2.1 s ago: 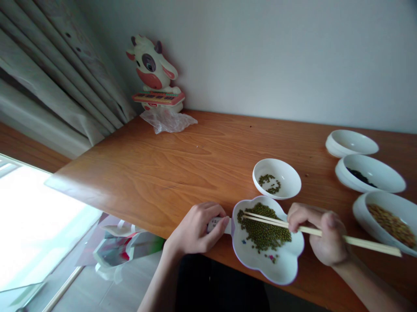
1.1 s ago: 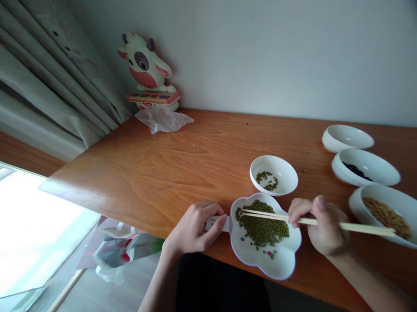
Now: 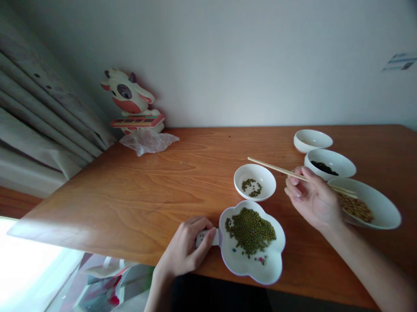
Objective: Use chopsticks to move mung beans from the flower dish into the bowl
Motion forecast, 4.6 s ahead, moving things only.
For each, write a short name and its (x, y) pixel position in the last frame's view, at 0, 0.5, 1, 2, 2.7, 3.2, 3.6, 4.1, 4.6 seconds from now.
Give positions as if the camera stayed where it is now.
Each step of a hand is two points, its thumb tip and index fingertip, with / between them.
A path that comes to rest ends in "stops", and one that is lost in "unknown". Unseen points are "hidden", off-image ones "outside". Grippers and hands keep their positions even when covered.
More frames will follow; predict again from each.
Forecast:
pair of wooden chopsticks: (301, 177) (296, 171) (293, 176) (285, 193) (276, 226) (281, 227) (283, 227) (302, 217) (294, 222)
right hand: (302, 169)/(298, 177) (302, 168)/(290, 167) (302, 166)/(293, 173) (292, 177)/(290, 188) (269, 231)/(258, 242) (274, 219)/(269, 240) (271, 223)/(269, 239) (301, 201)/(283, 226) (292, 206)/(277, 233)

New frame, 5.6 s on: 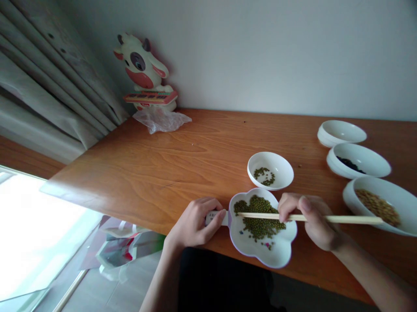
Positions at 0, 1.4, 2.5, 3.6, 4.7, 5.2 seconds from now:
pair of wooden chopsticks: (304, 218) (342, 194) (300, 223) (302, 222) (305, 217) (348, 187)
right hand: (300, 203)/(284, 226) (402, 181)/(331, 194) (322, 212)/(283, 229) (323, 207)/(285, 228) (326, 197)/(289, 227) (398, 167)/(339, 185)

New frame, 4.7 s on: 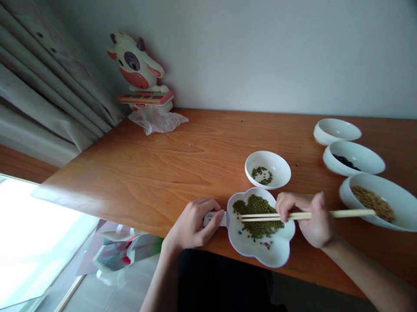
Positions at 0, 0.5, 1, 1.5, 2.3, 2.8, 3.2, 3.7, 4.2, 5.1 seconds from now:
pair of wooden chopsticks: (303, 216) (344, 184) (333, 176) (308, 188) (301, 218) (297, 217) (295, 216) (296, 216) (306, 217) (301, 215)
right hand: (323, 195)/(287, 226) (393, 163)/(335, 182) (349, 158)/(325, 172) (303, 181)/(294, 190) (307, 201)/(277, 225) (300, 201)/(275, 223) (290, 200)/(274, 222) (301, 202)/(276, 224) (315, 197)/(284, 224) (311, 200)/(281, 225)

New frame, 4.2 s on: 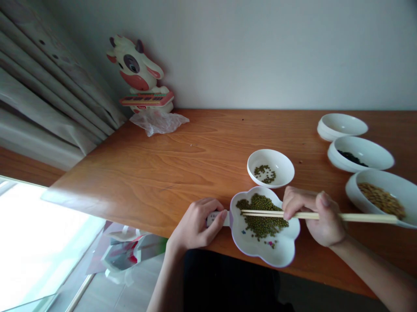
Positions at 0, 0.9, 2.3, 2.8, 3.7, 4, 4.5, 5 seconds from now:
pair of wooden chopsticks: (311, 216) (306, 214) (303, 215) (300, 211) (317, 216) (314, 204) (321, 207) (330, 206)
left hand: (226, 214)/(223, 221) (226, 214)/(224, 220) (226, 214)/(224, 222) (226, 214)/(224, 221) (227, 214)/(223, 221) (226, 213)/(224, 218) (232, 200)/(225, 213) (249, 196)/(233, 207)
right hand: (320, 196)/(289, 223) (315, 199)/(285, 224) (309, 198)/(283, 224) (288, 198)/(280, 212) (285, 202)/(289, 219) (285, 188)/(289, 212) (301, 184)/(288, 215) (312, 185)/(295, 214)

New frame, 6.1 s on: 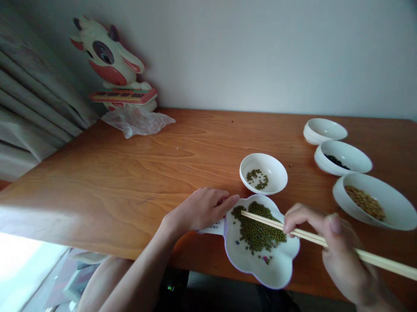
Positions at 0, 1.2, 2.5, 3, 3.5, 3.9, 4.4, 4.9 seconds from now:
pair of wooden chopsticks: (316, 239) (301, 246) (341, 212) (345, 235) (318, 242) (310, 245) (318, 242) (315, 244)
right hand: (330, 221)/(289, 240) (343, 238)/(283, 250) outside/(335, 210) (367, 211)/(307, 235) (327, 227)/(282, 242) (316, 228)/(275, 243) (375, 236)/(294, 245) unknown

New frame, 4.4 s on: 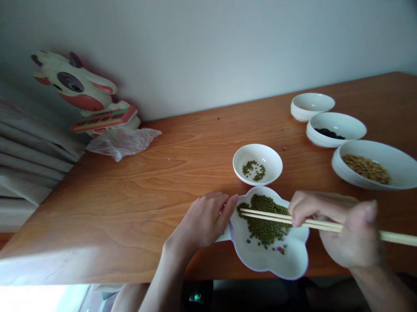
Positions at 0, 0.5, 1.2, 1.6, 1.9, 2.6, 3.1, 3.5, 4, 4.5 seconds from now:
pair of wooden chopsticks: (323, 225) (320, 227) (318, 229) (314, 227) (317, 229) (320, 231) (319, 231) (317, 229) stops

